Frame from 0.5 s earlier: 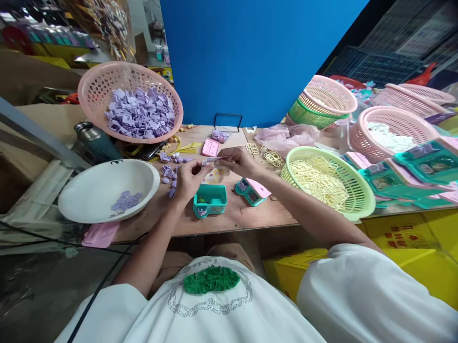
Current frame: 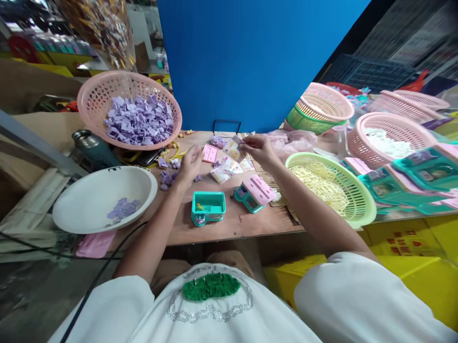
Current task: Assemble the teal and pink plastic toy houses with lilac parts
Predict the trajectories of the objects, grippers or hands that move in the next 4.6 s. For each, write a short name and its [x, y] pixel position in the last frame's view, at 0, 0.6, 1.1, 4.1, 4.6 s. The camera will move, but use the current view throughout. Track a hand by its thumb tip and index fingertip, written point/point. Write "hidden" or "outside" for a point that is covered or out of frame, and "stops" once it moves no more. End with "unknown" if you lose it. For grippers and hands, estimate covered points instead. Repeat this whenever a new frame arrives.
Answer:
cream plastic parts frame: hidden hidden hidden [223, 173] [224, 189]
cream plastic parts frame: hidden hidden hidden [318, 82] [225, 180]
small sticker sheet: [235, 148] [247, 162] [247, 163] [247, 163] hidden
left hand: [207, 152]/[203, 149] [182, 202]/[183, 194] [183, 206]/[180, 198] [219, 145]/[217, 144] [216, 175]/[226, 178]
right hand: [232, 148]/[237, 149] [242, 159]/[241, 155] [244, 148]/[245, 144] [333, 80]/[327, 81] [228, 172]/[230, 177]

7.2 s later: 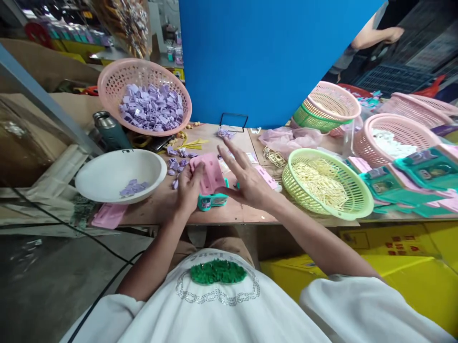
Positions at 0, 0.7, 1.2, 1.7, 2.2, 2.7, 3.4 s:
pink slotted lid: [208, 174] [212, 184] [212, 189] [214, 186] [213, 186] [212, 189] [219, 188]
left hand: [210, 162]/[207, 166] [204, 192]/[201, 176] [207, 195]/[202, 179] [211, 196]/[204, 178] stops
right hand: [214, 189]/[207, 151] [213, 196]/[204, 176] [211, 199]/[202, 181] [210, 190]/[198, 173] [206, 195]/[198, 179] [205, 199]/[198, 186] [210, 182]/[200, 172]

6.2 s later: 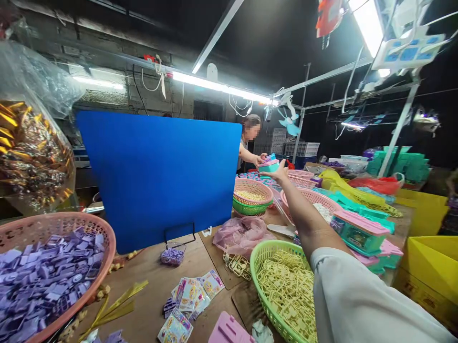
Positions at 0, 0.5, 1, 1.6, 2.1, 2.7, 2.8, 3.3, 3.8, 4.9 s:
assembled teal and pink toy house: [268, 165] [246, 198] [201, 265] [133, 312] [138, 307] [144, 302] stops

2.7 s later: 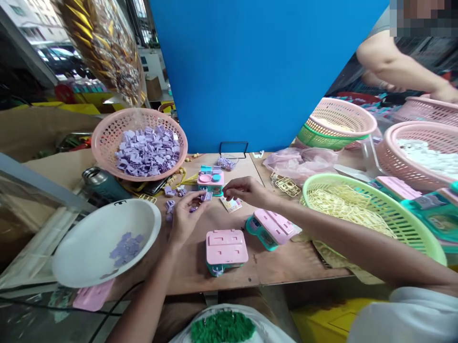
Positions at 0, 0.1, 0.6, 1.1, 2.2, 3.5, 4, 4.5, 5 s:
small lilac plastic part: [207, 196] [213, 200] [218, 219] [222, 234] [232, 237] [228, 235] stops
left hand: [207, 201]/[206, 192] [213, 205]/[212, 195] [217, 229]/[214, 221] [219, 237]/[214, 230] [227, 260]/[230, 245] [228, 261]/[231, 240] [231, 264]/[229, 238] [229, 259]/[230, 238] [228, 261]/[222, 237]
right hand: [222, 194]/[222, 194] [218, 198]/[218, 199] [223, 227]/[221, 217] [225, 239]/[223, 230] [226, 232]/[230, 233] [229, 235]/[230, 234] [233, 239]/[240, 241] [234, 239]/[240, 242] [225, 242]/[230, 235]

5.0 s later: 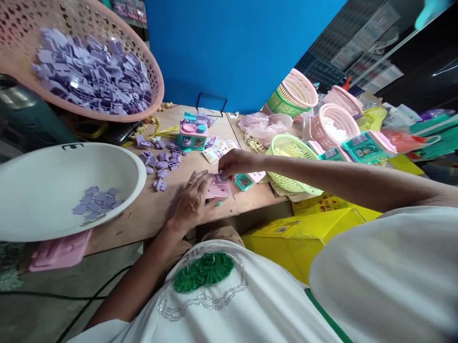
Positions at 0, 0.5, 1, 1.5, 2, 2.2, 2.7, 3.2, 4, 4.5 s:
small lilac plastic part: [220, 178] [221, 177] [221, 177] [221, 177] [222, 176] [241, 157] [223, 176] stops
right hand: [219, 182]/[222, 177] [220, 189]/[225, 177] [217, 184]/[220, 181] [218, 181]/[219, 176] [223, 166]/[226, 170] [240, 151]/[235, 157] [221, 169]/[219, 173] [220, 170]/[217, 177] [218, 177]/[217, 178] [222, 177]/[219, 173]

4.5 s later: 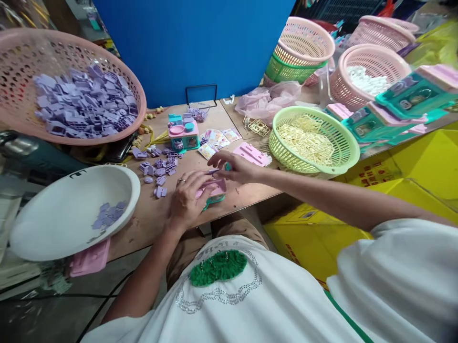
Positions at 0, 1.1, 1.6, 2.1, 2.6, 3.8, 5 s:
teal toy house base: [213, 199] [212, 201] [214, 197] [211, 202] [210, 203] [203, 195] [199, 192]
pink slotted lid: [212, 188] [211, 184] [214, 187] [212, 185] [206, 186] [201, 181] [205, 185]
left hand: [214, 187]/[214, 178] [218, 192]/[208, 172] [220, 196]/[210, 173] [220, 196]/[210, 174] [212, 189]/[203, 171] [194, 198]/[177, 182] unknown
right hand: [212, 177]/[210, 172] [213, 189]/[225, 178] [212, 188]/[228, 178] [211, 173]/[218, 172] [216, 178]/[218, 172] [183, 117]/[184, 117] [188, 102]/[193, 111]

